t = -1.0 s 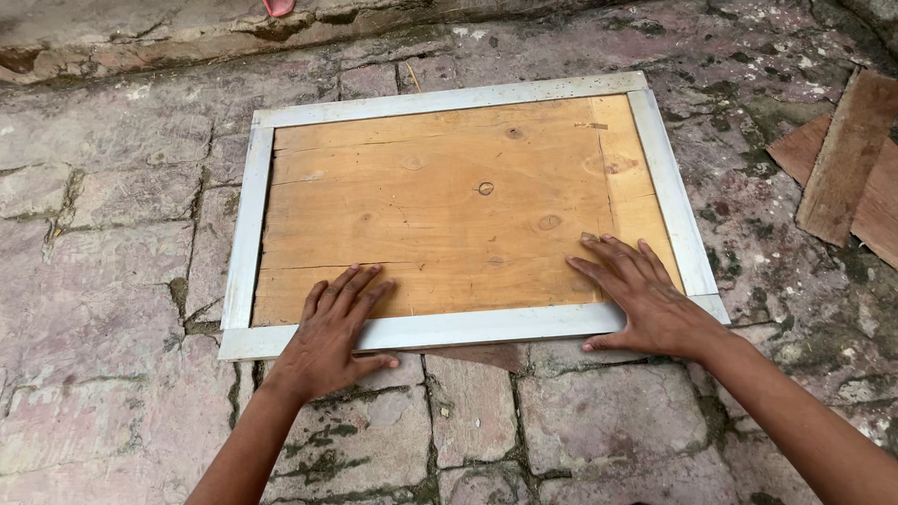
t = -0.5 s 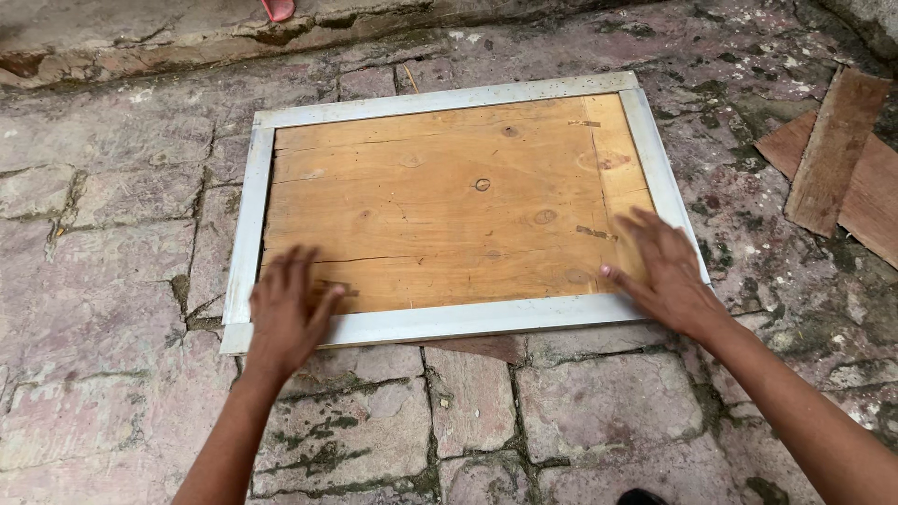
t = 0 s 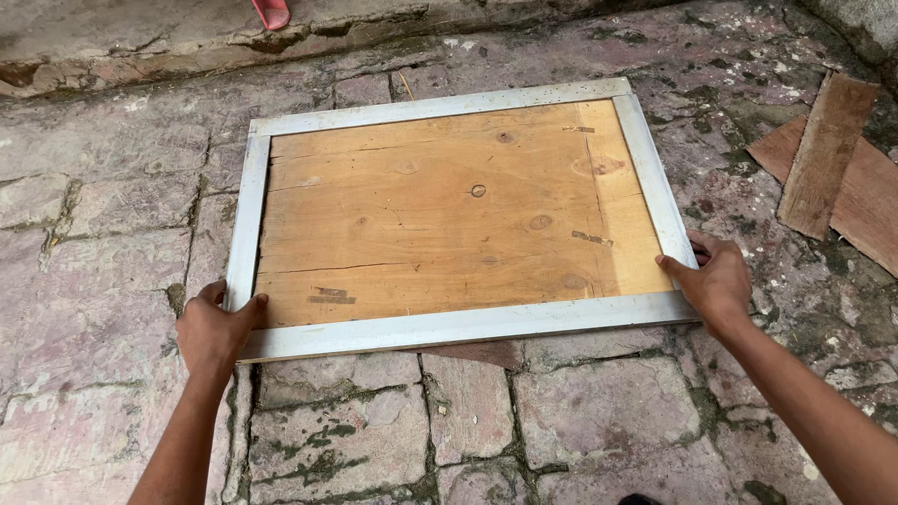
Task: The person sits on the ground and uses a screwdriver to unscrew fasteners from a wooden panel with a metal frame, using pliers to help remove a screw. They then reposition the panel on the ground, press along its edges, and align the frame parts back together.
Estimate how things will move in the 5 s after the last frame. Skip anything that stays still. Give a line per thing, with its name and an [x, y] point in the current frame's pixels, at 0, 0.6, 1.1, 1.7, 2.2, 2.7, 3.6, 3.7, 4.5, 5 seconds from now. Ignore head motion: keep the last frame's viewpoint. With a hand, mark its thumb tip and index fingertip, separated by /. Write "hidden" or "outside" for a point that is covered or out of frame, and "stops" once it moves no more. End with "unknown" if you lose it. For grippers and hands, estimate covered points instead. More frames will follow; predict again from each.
left hand: [260, 304]/[220, 291] [250, 314]/[219, 297] [250, 316]/[217, 298] [291, 280]/[275, 250] [298, 278]/[284, 249] [298, 276]/[284, 246] [298, 273]/[285, 244] [298, 273]/[284, 243] [262, 230]/[238, 184] [265, 226]/[242, 181]
right hand: [665, 266]/[693, 238] [666, 266]/[692, 241] [676, 269]/[702, 244] [618, 248]/[650, 205] [616, 251]/[647, 215] [617, 249]/[647, 215] [620, 245]/[650, 210] [621, 245]/[651, 209] [670, 200]/[717, 144] [676, 204]/[718, 146]

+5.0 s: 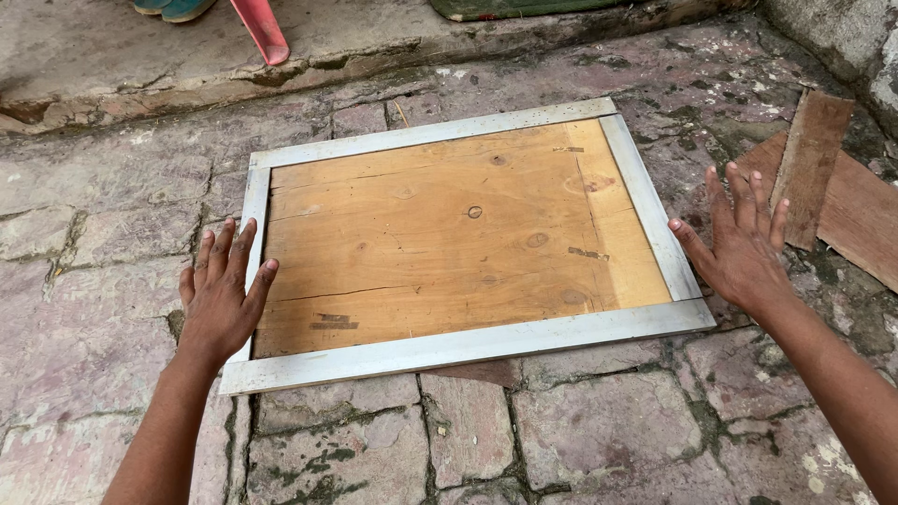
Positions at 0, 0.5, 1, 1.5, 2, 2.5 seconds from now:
left hand: [273, 265]/[251, 223] [270, 263]/[248, 222] [270, 262]/[248, 220] [270, 261]/[246, 219] [261, 259]/[237, 218] [259, 252]/[236, 209]
right hand: [675, 229]/[712, 171] [683, 229]/[720, 172] [686, 229]/[723, 172] [685, 226]/[724, 169] [696, 219]/[735, 161] [709, 210]/[747, 152]

